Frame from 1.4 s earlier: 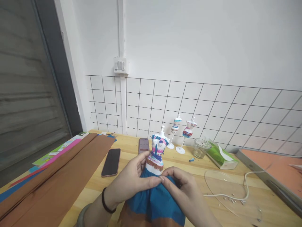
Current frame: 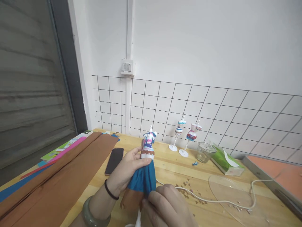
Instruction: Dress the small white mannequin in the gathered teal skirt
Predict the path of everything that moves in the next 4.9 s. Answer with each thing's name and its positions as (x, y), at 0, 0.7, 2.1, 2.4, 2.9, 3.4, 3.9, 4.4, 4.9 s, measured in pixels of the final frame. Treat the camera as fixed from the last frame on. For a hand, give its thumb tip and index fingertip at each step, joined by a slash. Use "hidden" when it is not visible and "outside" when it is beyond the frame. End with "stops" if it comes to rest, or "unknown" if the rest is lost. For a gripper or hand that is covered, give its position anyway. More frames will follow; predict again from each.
small white mannequin with painted torso: (148, 148) (162, 161) (160, 156) (161, 157) stops
teal skirt with brown zigzag hem: (142, 183) (141, 200) (152, 201) (153, 203) (156, 204) (152, 205) (156, 203) stops
left hand: (153, 158)/(153, 148) (160, 184)/(163, 156) (160, 184)/(159, 154) (160, 187)/(161, 155) (160, 184)/(160, 154) (160, 187)/(160, 156) (161, 184)/(162, 155) (162, 187)/(163, 156) (161, 188)/(162, 155)
right hand: (152, 197)/(144, 205) (160, 183)/(160, 168) (163, 187)/(161, 191) (162, 184)/(161, 188) (162, 190)/(162, 186) (157, 197)/(157, 198) (165, 183)/(165, 193) (165, 192)/(163, 192) (163, 187)/(161, 186)

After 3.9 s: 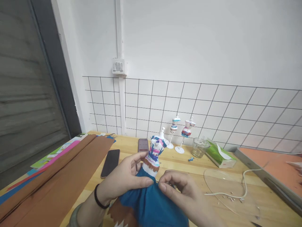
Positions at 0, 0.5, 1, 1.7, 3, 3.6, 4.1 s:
small white mannequin with painted torso: (154, 156) (154, 157) (155, 157) (157, 157) (141, 147) (142, 146) (149, 155)
teal skirt with brown zigzag hem: (150, 203) (150, 205) (150, 205) (152, 206) (139, 183) (138, 184) (137, 199)
left hand: (154, 184)/(156, 153) (155, 186)/(157, 154) (155, 187)/(156, 154) (156, 187)/(157, 155) (147, 155)/(148, 149) (146, 154)/(148, 145) (148, 175)/(154, 152)
right hand: (159, 182)/(159, 191) (159, 190)/(157, 190) (157, 186)/(156, 185) (156, 181)/(157, 186) (156, 190)/(147, 181) (144, 200)/(144, 211) (158, 186)/(156, 172)

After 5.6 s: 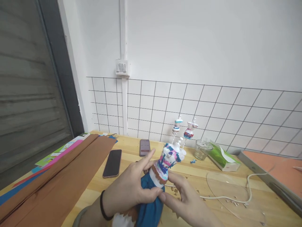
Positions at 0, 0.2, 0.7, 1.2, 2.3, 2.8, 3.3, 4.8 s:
small white mannequin with painted torso: (163, 166) (167, 168) (183, 157) (201, 151) (166, 162) (165, 134) (185, 147) (145, 134)
teal skirt with brown zigzag hem: (148, 206) (152, 202) (165, 185) (174, 158) (171, 201) (171, 156) (176, 181) (152, 155)
left hand: (158, 189)/(158, 149) (159, 188)/(157, 145) (150, 163)/(149, 145) (157, 165)/(155, 170) (172, 177)/(167, 163) (169, 136)/(167, 134) (189, 162)/(181, 152) (148, 136)/(145, 137)
right hand: (160, 193)/(154, 174) (168, 187)/(160, 172) (182, 157)/(178, 169) (197, 150)/(189, 150) (167, 170)/(169, 180) (208, 151)/(193, 154) (197, 152)/(180, 152) (182, 171)/(176, 164)

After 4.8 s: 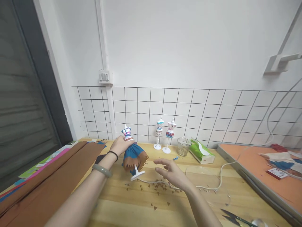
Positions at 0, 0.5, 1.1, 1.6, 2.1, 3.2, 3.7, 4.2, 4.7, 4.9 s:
small white mannequin with painted torso: (128, 137) (134, 141) (145, 148) (146, 155) (149, 157) (147, 156) stops
teal skirt with brown zigzag hem: (134, 156) (139, 164) (147, 180) (149, 190) (149, 194) stops
right hand: (156, 167)/(154, 162) (156, 172)/(153, 169) (160, 157)/(155, 150) (149, 177)/(147, 171) (148, 176)/(154, 175) (149, 176)/(147, 178) (149, 172)/(151, 174) (150, 171)/(151, 173) stops

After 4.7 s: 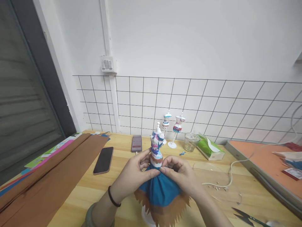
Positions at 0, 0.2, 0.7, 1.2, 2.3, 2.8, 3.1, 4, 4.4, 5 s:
small white mannequin with painted torso: (156, 151) (156, 152) (144, 143) (135, 139) (139, 147) (143, 152) (142, 147) (146, 154) (147, 154) (155, 155)
teal skirt with brown zigzag hem: (161, 192) (161, 194) (151, 180) (139, 176) (141, 180) (140, 183) (139, 179) (134, 202) (142, 202) (151, 201)
left hand: (161, 171)/(161, 152) (163, 171)/(163, 154) (151, 157)/(149, 145) (143, 149)/(142, 143) (146, 154)/(145, 158) (150, 157)/(147, 163) (147, 155)/(146, 155) (141, 173)/(149, 161) (142, 176)/(150, 152) (151, 176)/(157, 155)
right hand: (160, 168)/(163, 169) (159, 169)/(164, 169) (159, 180)/(156, 158) (155, 184)/(143, 164) (158, 175)/(149, 164) (154, 178)/(145, 171) (148, 188)/(142, 186) (152, 180)/(150, 173) (149, 185)/(155, 189) (151, 178)/(152, 180)

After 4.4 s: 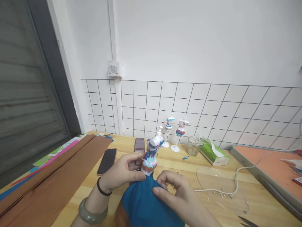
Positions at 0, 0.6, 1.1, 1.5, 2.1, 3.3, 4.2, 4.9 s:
small white mannequin with painted torso: (151, 156) (159, 158) (157, 158) (156, 157) (158, 159) (158, 158) (144, 143) (148, 143)
teal skirt with brown zigzag hem: (147, 203) (155, 204) (156, 204) (157, 203) (160, 203) (160, 204) (149, 177) (148, 180)
left hand: (147, 177)/(154, 155) (156, 178)/(161, 158) (156, 181)/(162, 161) (156, 181)/(161, 167) (157, 183)/(163, 161) (159, 184)/(164, 164) (150, 155)/(152, 151) (151, 156)/(153, 149)
right hand: (153, 187)/(159, 192) (156, 180)/(156, 183) (158, 179)/(157, 181) (157, 181)/(155, 186) (159, 180)/(159, 182) (159, 178)/(161, 181) (157, 192)/(148, 182) (148, 198)/(147, 204)

